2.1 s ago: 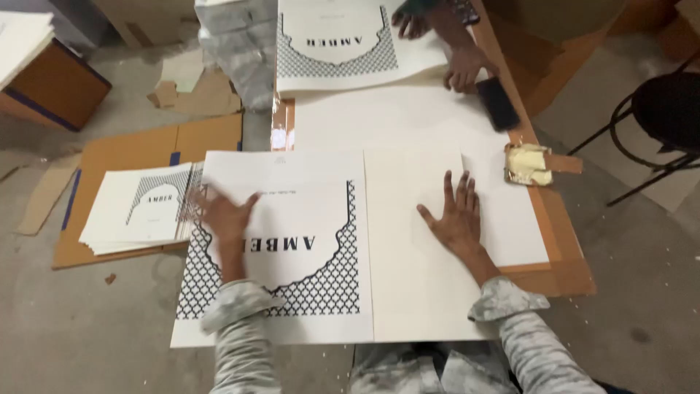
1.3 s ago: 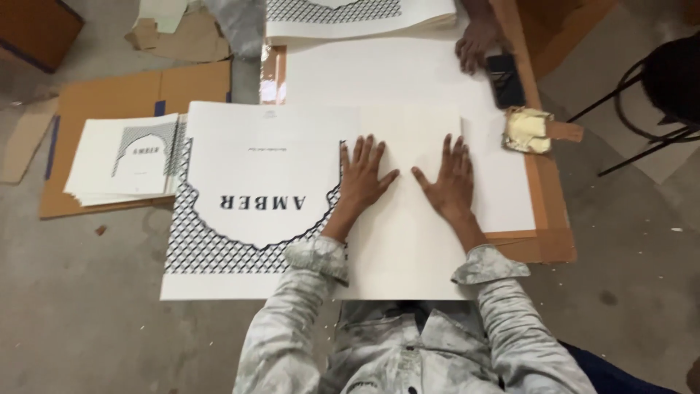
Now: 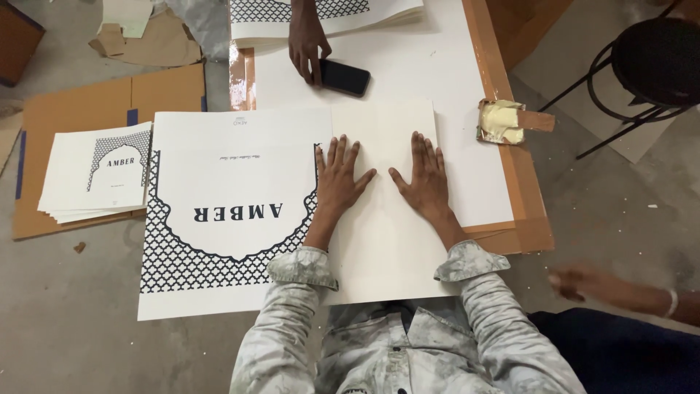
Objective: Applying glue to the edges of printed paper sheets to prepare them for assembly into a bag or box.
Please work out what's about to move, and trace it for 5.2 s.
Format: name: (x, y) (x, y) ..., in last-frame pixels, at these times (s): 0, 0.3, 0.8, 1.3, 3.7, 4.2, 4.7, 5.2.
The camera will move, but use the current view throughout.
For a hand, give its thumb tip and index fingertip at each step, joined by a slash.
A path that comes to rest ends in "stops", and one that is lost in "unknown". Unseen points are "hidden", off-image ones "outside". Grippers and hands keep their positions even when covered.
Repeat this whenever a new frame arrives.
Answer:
right hand: (391, 170)/(418, 132) (390, 170)/(417, 132) (388, 172)/(415, 133) (389, 173)/(415, 136) (406, 174)/(431, 133) (399, 171)/(426, 130) stops

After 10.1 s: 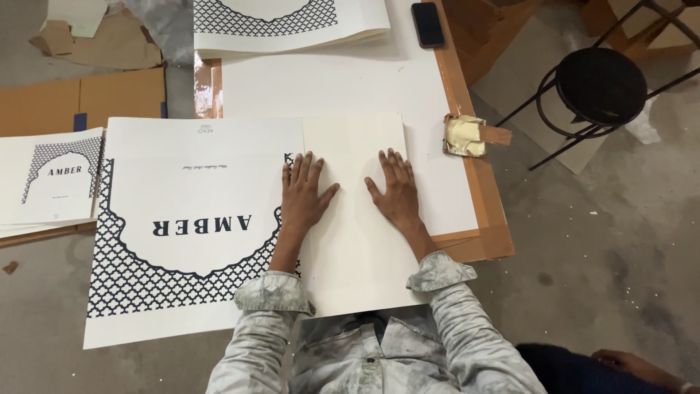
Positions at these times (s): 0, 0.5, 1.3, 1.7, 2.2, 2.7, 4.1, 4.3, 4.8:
left hand: (337, 186)/(319, 160) (337, 186)/(319, 160) (337, 186)/(319, 161) (338, 187)/(320, 159) (343, 193)/(326, 160) (345, 193)/(328, 161) (343, 195)/(325, 164) (341, 200)/(328, 169) (341, 203)/(333, 173)
right hand: (368, 179)/(383, 151) (367, 180)/(382, 152) (367, 180)/(382, 152) (367, 180)/(381, 152) (415, 174)/(426, 156) (454, 165)/(467, 145) (471, 153)/(471, 145) (444, 163)/(440, 148) (393, 145)/(398, 122)

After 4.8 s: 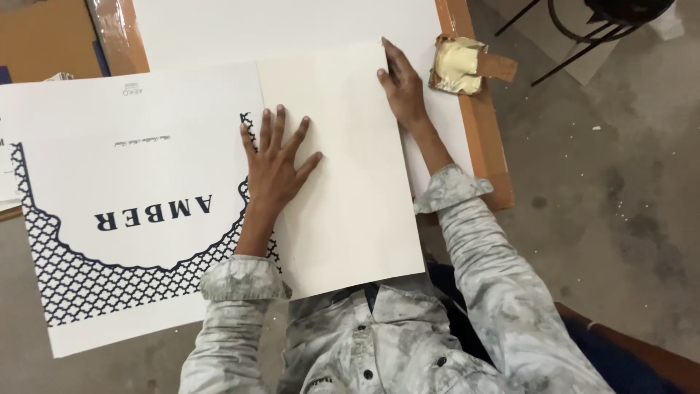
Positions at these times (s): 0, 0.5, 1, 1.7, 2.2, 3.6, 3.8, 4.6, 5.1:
right hand: (379, 71)/(384, 38) (384, 68)/(384, 45) (392, 95)/(388, 74) (408, 189)/(406, 166) (429, 218)/(425, 207) (423, 148)/(419, 127) (416, 168)/(408, 153) (435, 244)/(424, 230) (448, 245)/(442, 226)

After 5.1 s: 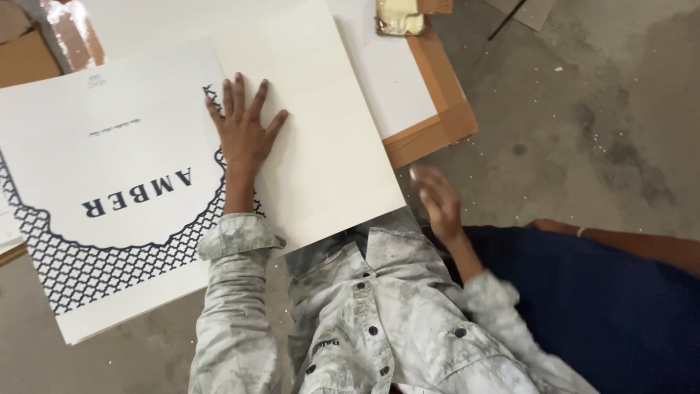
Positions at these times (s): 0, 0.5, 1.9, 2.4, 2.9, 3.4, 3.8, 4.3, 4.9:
left hand: (286, 112)/(263, 82) (286, 115)/(264, 83) (289, 117)/(267, 85) (288, 116)/(265, 85) (287, 111)/(264, 81) (287, 114)/(265, 82) (285, 111)/(257, 77) (219, 83)/(191, 42) (215, 45)/(191, 23)
right hand: (422, 189)/(413, 171) (350, 30)/(324, 1) (363, 42)/(329, 14) (404, 156)/(374, 140) (430, 204)/(414, 191) (328, 30)/outside (372, 175)/(387, 137) (402, 177)/(435, 138) (352, 138)/(395, 78)

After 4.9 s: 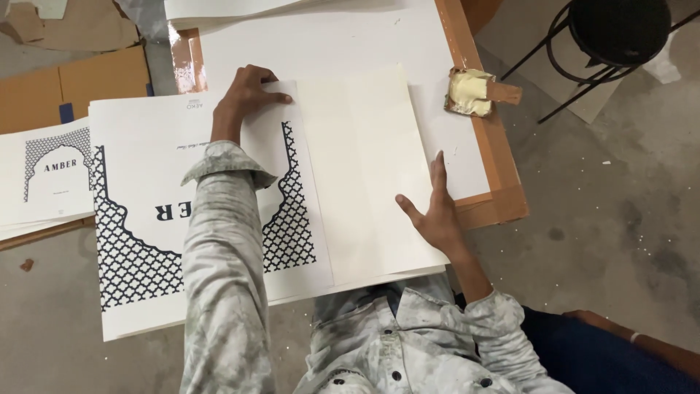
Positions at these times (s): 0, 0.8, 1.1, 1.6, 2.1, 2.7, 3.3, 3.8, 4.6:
white paper sheet with AMBER print and dark lattice pattern: (265, 193) (230, 42) outside outside stops
right hand: (398, 199)/(444, 153) (362, 47)/(397, 10) (359, 11)/outside (433, 130)/(451, 104) (433, 121)/(447, 106) (422, 109)/(418, 95) (392, 89)/(381, 72) (402, 123)/(388, 102) (424, 204)/(409, 187)

